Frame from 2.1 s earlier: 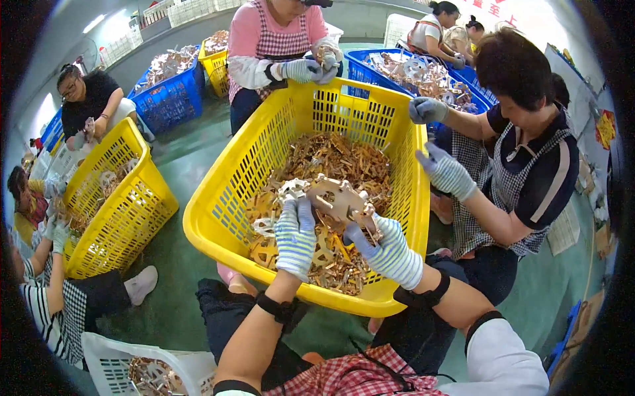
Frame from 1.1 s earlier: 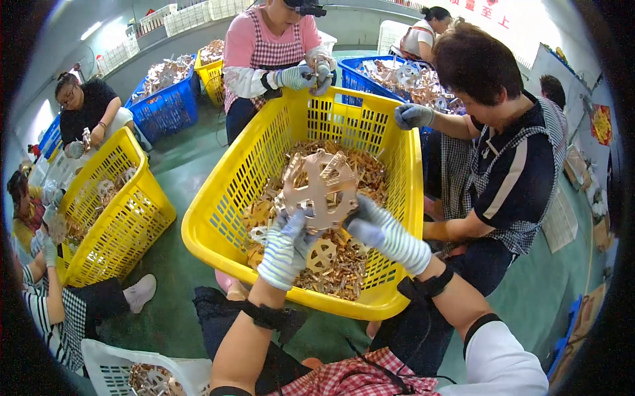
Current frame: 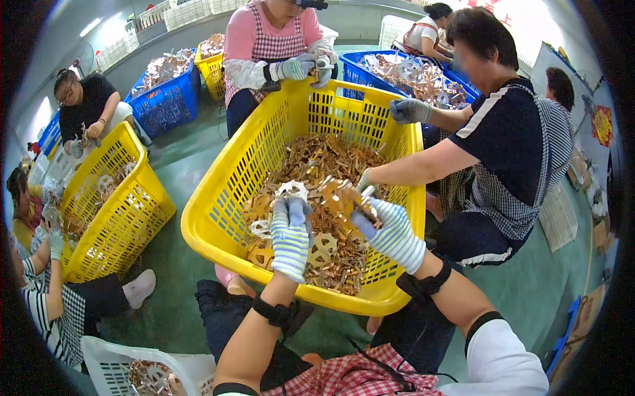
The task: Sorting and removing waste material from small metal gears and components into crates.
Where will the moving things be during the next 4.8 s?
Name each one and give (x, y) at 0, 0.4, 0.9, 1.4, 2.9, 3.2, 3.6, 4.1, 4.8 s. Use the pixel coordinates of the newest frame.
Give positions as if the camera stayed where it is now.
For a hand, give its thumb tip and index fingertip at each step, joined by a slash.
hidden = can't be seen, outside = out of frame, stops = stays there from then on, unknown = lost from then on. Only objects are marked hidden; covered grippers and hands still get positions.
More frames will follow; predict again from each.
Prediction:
copper-coloured metal gear disc: (342, 205) (332, 222) (339, 212) (338, 213) (244, 199) (242, 202) (206, 210) hidden hidden
copper-coloured metal gear disc: (322, 249) (322, 249) (322, 249) (322, 249) (319, 251) (316, 248) (323, 212) (363, 199) (368, 203)
small silver tube tool: hidden (343, 209) hidden hidden hidden hidden (330, 209) hidden hidden
left hand: (299, 200)/(305, 205) (294, 199)/(294, 207) (310, 196)/(304, 201) (307, 197)/(302, 196) (212, 203)/(217, 203) (212, 204)/(218, 204) (176, 217)/(186, 209) outside/(143, 393) (317, 196)/(324, 201)
right hand: (356, 216)/(354, 200) (335, 238)/(327, 223) (339, 229)/(335, 219) (340, 224)/(336, 222) (313, 247)/(318, 245) (322, 252)/(326, 249) (342, 198)/(340, 207) (366, 218)/(355, 191) (384, 184)/(358, 181)

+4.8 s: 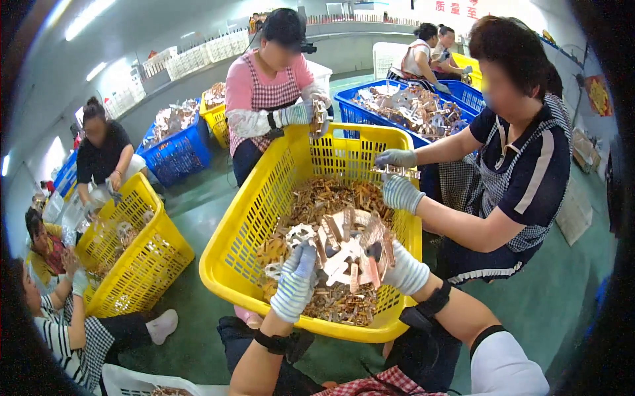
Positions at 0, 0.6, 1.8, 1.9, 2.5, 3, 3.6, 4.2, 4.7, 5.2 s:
copper-coloured metal gear disc: (352, 247) (346, 231) (343, 240) (343, 242) (310, 252) hidden hidden hidden hidden hidden
left hand: (311, 243)/(318, 246) (306, 241)/(312, 231) (295, 241)/(301, 239) (293, 241)/(298, 241) (295, 243)/(287, 236) (325, 316)/(322, 316) (355, 389)/(356, 385) outside outside outside
right hand: (373, 225)/(350, 224) (376, 232)/(359, 229) (365, 248)/(359, 242) (361, 253)/(358, 245) (328, 273)/(318, 255) (367, 207)/(366, 201) (377, 222)/(374, 215) (363, 229)/(360, 221) stops

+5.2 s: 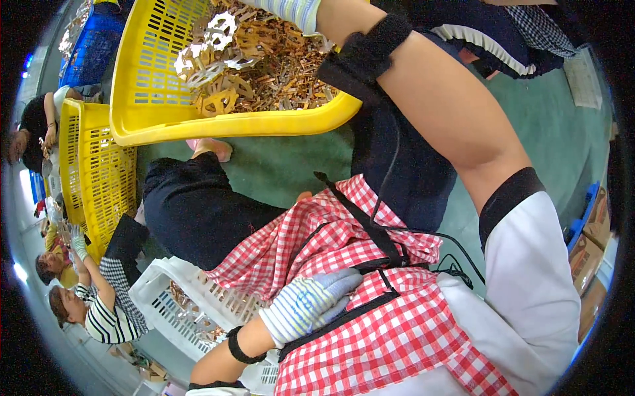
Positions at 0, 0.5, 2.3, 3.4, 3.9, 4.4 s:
copper-coloured metal gear disc: hidden hidden (187, 11) (185, 20) (223, 10) (191, 27)
left hand: (350, 300)/(359, 278) (336, 279)/(335, 262) (134, 39)/(150, 38) (139, 26)/(151, 38) (139, 35)/(154, 35) (132, 31)/(145, 35)
right hand: outside outside (228, 25)/(209, 14) (200, 51)/(184, 24) (238, 30)/(229, 17) (212, 25)/(205, 33)

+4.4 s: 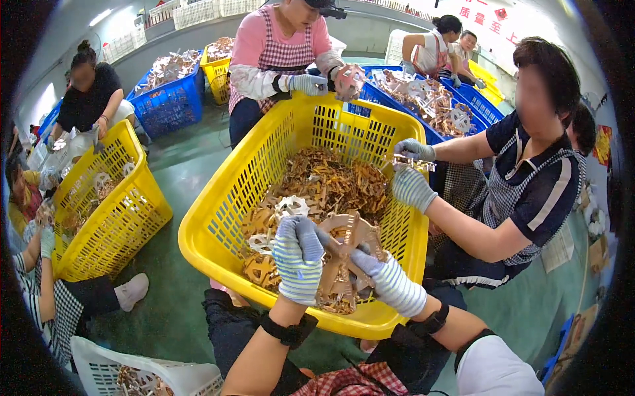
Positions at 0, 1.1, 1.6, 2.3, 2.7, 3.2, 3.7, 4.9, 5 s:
copper-coloured metal gear disc: (347, 253) (346, 241) (365, 220) (353, 238) (354, 242) (352, 242) (379, 213) (355, 252) (355, 252)
left hand: (311, 223)/(311, 231) (317, 223)/(316, 226) (354, 246)/(351, 237) (318, 230)/(315, 238) (322, 227)/(320, 233) (319, 224)/(316, 228) (328, 229)/(330, 239) (326, 234)/(325, 244) (328, 236)/(327, 245)
right hand: (354, 256)/(341, 253) (379, 232)/(360, 230) (376, 235)/(372, 222) (364, 256)/(361, 238) (366, 246)/(361, 233) (367, 247)/(360, 236) (392, 212)/(385, 208) (364, 243)/(358, 249) (364, 244)/(357, 249)

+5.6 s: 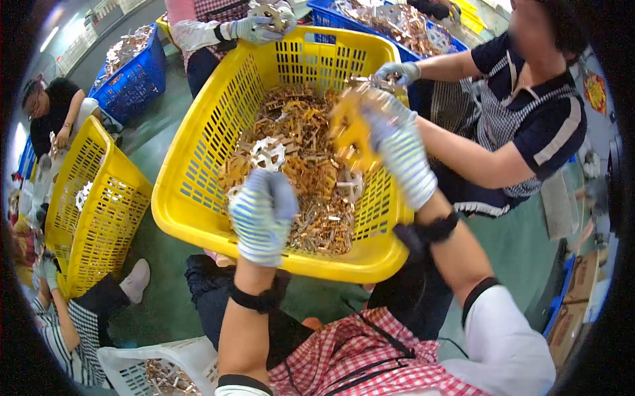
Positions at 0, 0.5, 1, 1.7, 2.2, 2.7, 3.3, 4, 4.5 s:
copper-coloured metal gear disc: (359, 127) (206, 194) hidden hidden hidden hidden hidden hidden hidden
copper-coloured metal gear disc: (246, 195) (246, 195) (246, 195) (247, 188) (248, 181) (313, 172) (316, 185) (293, 184) (314, 189)
left hand: (287, 170)/(281, 173) (174, 230)/(173, 213) (112, 353)/(108, 332) (138, 188)/(147, 181) (189, 171)/(186, 165) (266, 169)/(267, 158) (285, 188)/(279, 187) (299, 186)/(298, 195) (318, 196)/(303, 185)
right hand: (364, 132)/(356, 122) (329, 161)/(305, 157) (314, 156)/(300, 168) (257, 208)/(254, 192) (260, 168)/(254, 162) (331, 187)/(319, 173) (320, 220)/(312, 192) (323, 227)/(306, 187) (329, 215)/(315, 184)

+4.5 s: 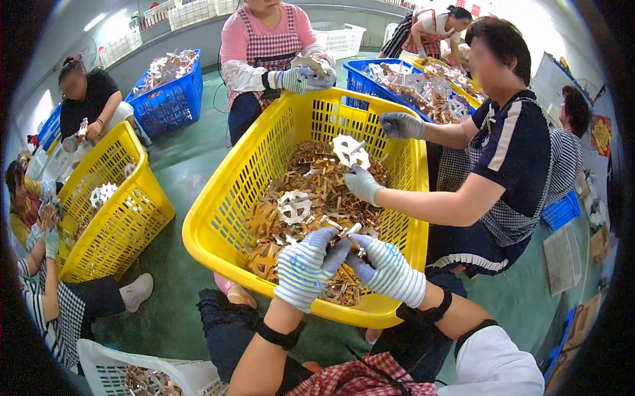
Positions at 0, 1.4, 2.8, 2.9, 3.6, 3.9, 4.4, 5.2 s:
copper-coloured metal gear disc: (342, 241) (356, 226) (365, 237) (364, 238) (344, 231) (347, 237) (354, 244) (361, 250)
small silver tube tool: (352, 231) hidden hidden hidden (364, 217) (364, 220) (365, 231) (363, 232)
left hand: (348, 247)/(336, 236) (316, 216)/(323, 227) (333, 223)/(326, 214) (333, 224)/(330, 219) (304, 214)/(308, 218) (307, 217)/(308, 223) (316, 215)/(312, 223) (358, 232)/(348, 231)
right hand: (354, 264)/(346, 237) (370, 232)/(370, 209) (383, 222)/(368, 211) (384, 221)/(366, 211) (361, 257)/(353, 226) (355, 259)/(350, 231) (354, 264)/(347, 239) (352, 259)/(348, 254)

